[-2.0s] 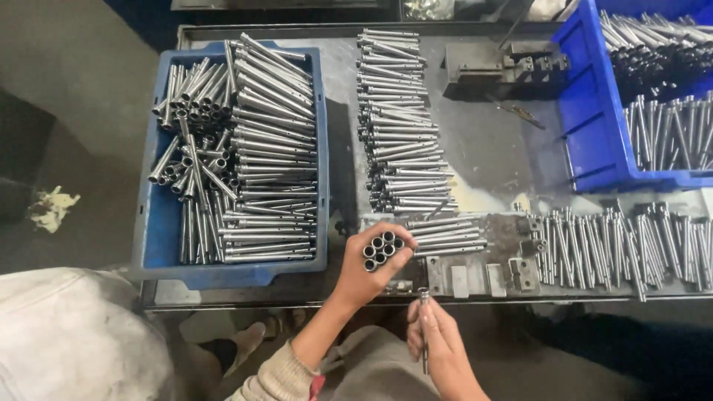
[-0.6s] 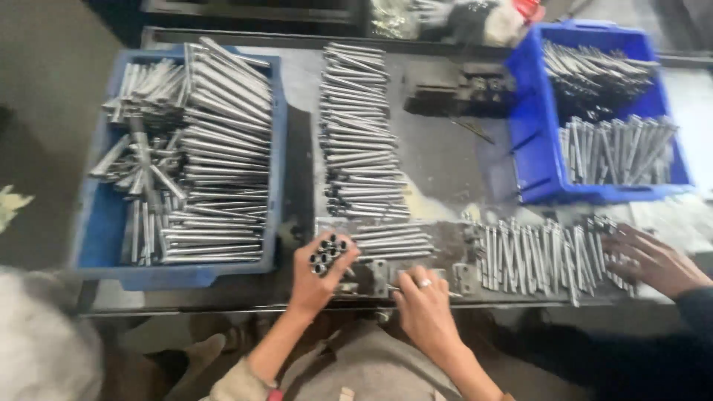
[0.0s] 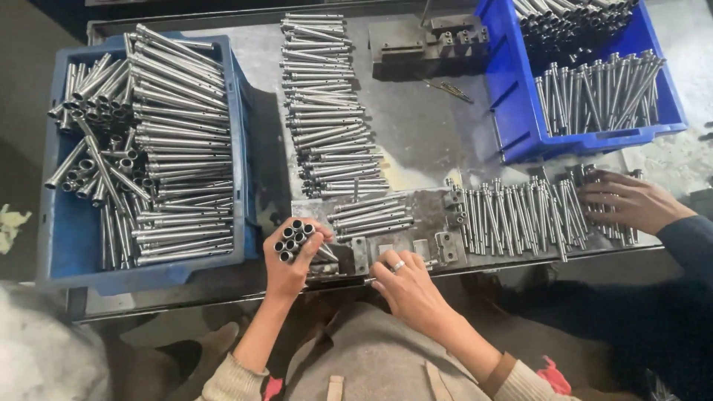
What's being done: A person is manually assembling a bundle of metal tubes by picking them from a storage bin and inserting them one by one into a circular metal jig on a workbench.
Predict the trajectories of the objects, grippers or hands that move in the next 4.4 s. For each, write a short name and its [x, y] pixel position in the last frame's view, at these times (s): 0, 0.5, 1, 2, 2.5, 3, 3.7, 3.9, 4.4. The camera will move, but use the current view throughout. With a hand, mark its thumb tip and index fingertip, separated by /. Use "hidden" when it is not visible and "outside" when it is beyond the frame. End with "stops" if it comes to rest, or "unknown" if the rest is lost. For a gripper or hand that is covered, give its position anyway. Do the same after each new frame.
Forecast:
steel tube: [401, 275] [404, 253] [491, 217] hidden hidden hidden hidden hidden hidden
steel tube: hidden hidden hidden [320, 320] [341, 311] [407, 266] hidden hidden hidden
steel tube: hidden hidden hidden hidden hidden hidden [342, 242] [375, 251] [323, 301]
left hand: [321, 232]/[328, 236] [323, 229]/[321, 225] [322, 242]/[320, 233] [312, 244]/[315, 248] [314, 234]/[320, 236] [324, 237]/[329, 234] [331, 249]/[336, 233] [333, 236]/[329, 238] [319, 238]/[316, 243]
right hand: [377, 282]/[381, 280] [377, 262]/[382, 258] [471, 217]/[491, 196] [323, 284]/[312, 308] [337, 312]/[330, 306] [380, 273]/[387, 272] [356, 263]/[339, 234] [358, 267]/[360, 250] [322, 284]/[313, 305]

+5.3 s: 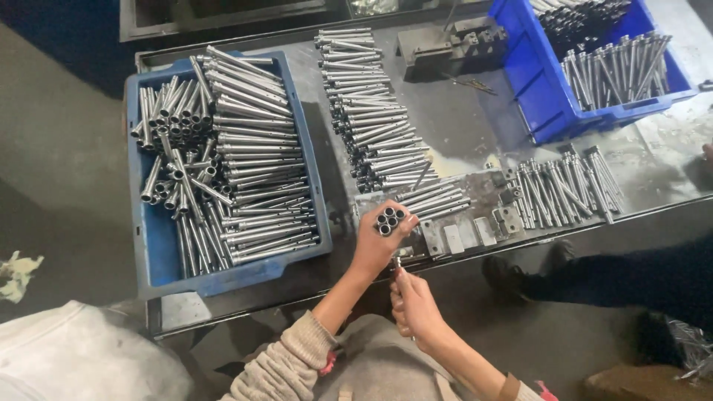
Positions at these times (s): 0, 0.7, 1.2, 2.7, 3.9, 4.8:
steel tube: [404, 299] [479, 245] [577, 193] hidden hidden hidden
steel tube: hidden hidden hidden [403, 297] [469, 229] hidden
left hand: [416, 217]/[409, 220] [421, 213]/[421, 208] [407, 210]/[412, 202] [392, 210]/[402, 197] [396, 205]/[407, 202] [416, 217]/[426, 206]
right hand: [401, 266]/[398, 292] [450, 251]/[452, 248] [554, 198]/[551, 192] [398, 272]/[397, 299] [444, 240]/[448, 238] [416, 241]/[417, 243]

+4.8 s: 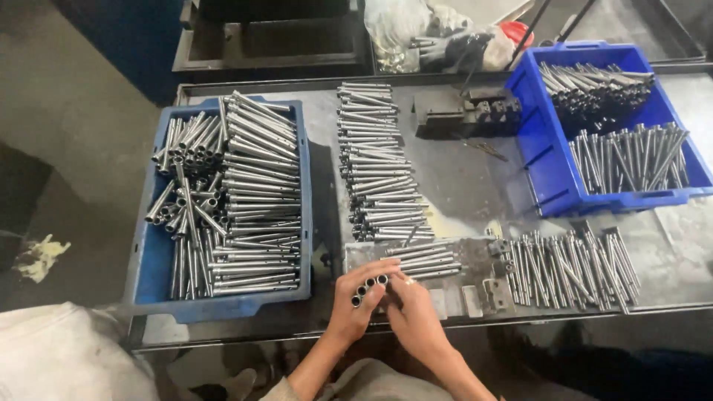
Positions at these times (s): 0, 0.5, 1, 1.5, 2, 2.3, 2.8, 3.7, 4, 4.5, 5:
small bundle of steel tubes: [364, 291] [347, 282] [357, 278] [357, 280] [368, 283] [339, 288] [352, 270] [360, 274] [359, 263] hidden hidden
steel tube: [388, 290] [375, 361] [446, 312] [458, 325] [615, 278] [615, 278] [615, 278] hidden hidden hidden hidden
steel tube: hidden hidden hidden hidden hidden [411, 309] [348, 366] [453, 298] [502, 318] hidden hidden
steel tube: hidden hidden hidden hidden hidden hidden hidden hidden hidden [390, 290] [366, 353]
left hand: [384, 282]/[401, 271] [367, 276]/[381, 279] [371, 271]/[396, 274] [366, 274]/[391, 261] [370, 283]/[394, 257] [355, 274]/[380, 269] [354, 278]/[377, 260] [360, 273]/[382, 275] [366, 271]/[378, 255] [364, 282]/[399, 268] [332, 269]/[381, 274]
right hand: [393, 301]/[393, 304] [374, 323]/[366, 351] [433, 314]/[428, 305] [433, 330]/[433, 328] [443, 282]/[437, 267] [407, 309]/[389, 324] [339, 362]/[350, 390] [425, 304]/[430, 302] [475, 326]/[476, 319] [379, 286]/[376, 287] [365, 329]/[358, 354]

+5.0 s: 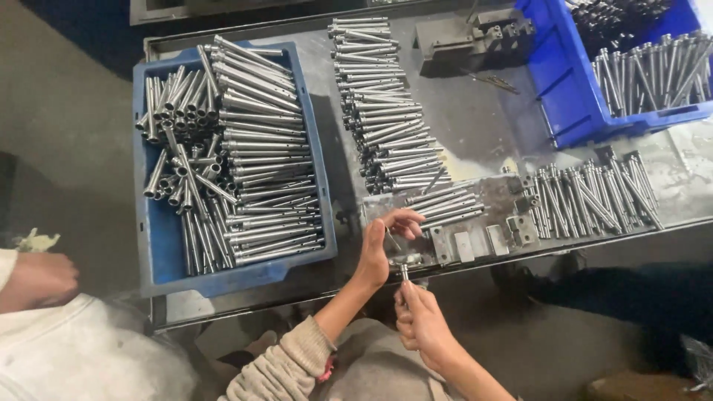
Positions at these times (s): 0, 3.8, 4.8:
left hand: [377, 221]/[423, 222] [398, 214]/[410, 204] [369, 226]/[411, 221]
right hand: [405, 278]/[401, 303] outside [407, 272]/[405, 299]

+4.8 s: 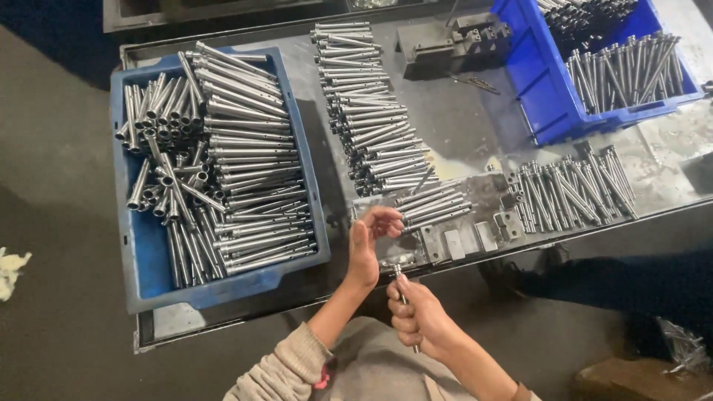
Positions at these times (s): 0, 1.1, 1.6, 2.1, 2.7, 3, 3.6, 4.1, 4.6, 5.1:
steel tube: [407, 307] [472, 234] [475, 231] [588, 185] hidden hidden hidden hidden hidden hidden
large bundle of steel tubes: hidden hidden hidden hidden [242, 162] [243, 155] [293, 210] [395, 231] [385, 217] [392, 218]
steel tube: hidden hidden hidden hidden hidden hidden hidden hidden [420, 219] [426, 277]
left hand: [360, 225]/[401, 219] [387, 220]/[407, 217] [392, 220]/[405, 217] [395, 236]/[408, 238] [266, 323]/[290, 319] [274, 318]/[298, 313] [344, 268]/[282, 186] [426, 252]/[412, 210] [412, 232]/[397, 194] [410, 234]/[398, 203]
right hand: [399, 271]/[398, 298] [452, 245]/[450, 239] [454, 235]/[452, 228] [567, 171]/[606, 147] [257, 197]/[229, 124] [251, 183]/[252, 152] [284, 273]/[269, 211] [412, 254]/[404, 222] [416, 233]/[413, 228] [430, 272]/[411, 288]

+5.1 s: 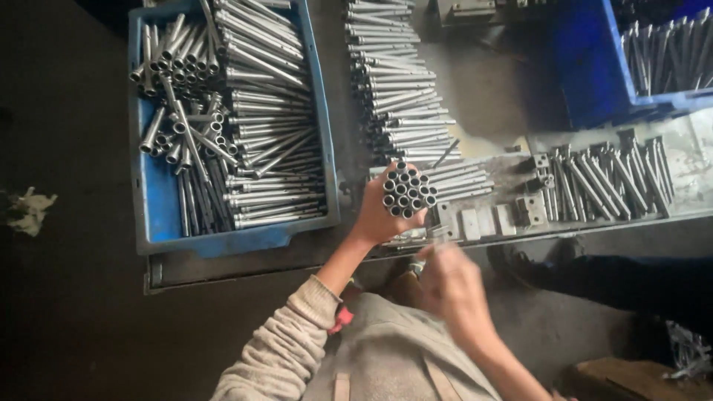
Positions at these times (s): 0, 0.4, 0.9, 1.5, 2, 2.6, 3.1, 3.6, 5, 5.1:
large bundle of steel tubes: [408, 190] [399, 193] [390, 196] [389, 198] [385, 193] [385, 194] [383, 197] [383, 198] [393, 195] [392, 192]
steel tube: [437, 254] [412, 277] [497, 222] [628, 181] hidden hidden hidden hidden hidden hidden
steel tube: hidden hidden hidden hidden [450, 224] [412, 281] [399, 306] [492, 232] hidden hidden
left hand: [425, 208]/[416, 175] [418, 211]/[410, 177] [418, 210]/[408, 183] [419, 205]/[414, 197] [411, 200]/[402, 185] [408, 208]/[399, 181] [408, 210]/[398, 185] [413, 208]/[397, 184] [418, 208]/[413, 189] [417, 205]/[411, 187]
right hand: [442, 249]/[419, 263] [412, 256]/[403, 275] [480, 227]/[475, 215] [602, 182]/[628, 163] [450, 203]/[436, 207] [410, 254]/[412, 280] [395, 310]/[409, 321] [464, 239]/[470, 237] [407, 250]/[403, 275] [406, 250]/[402, 275]

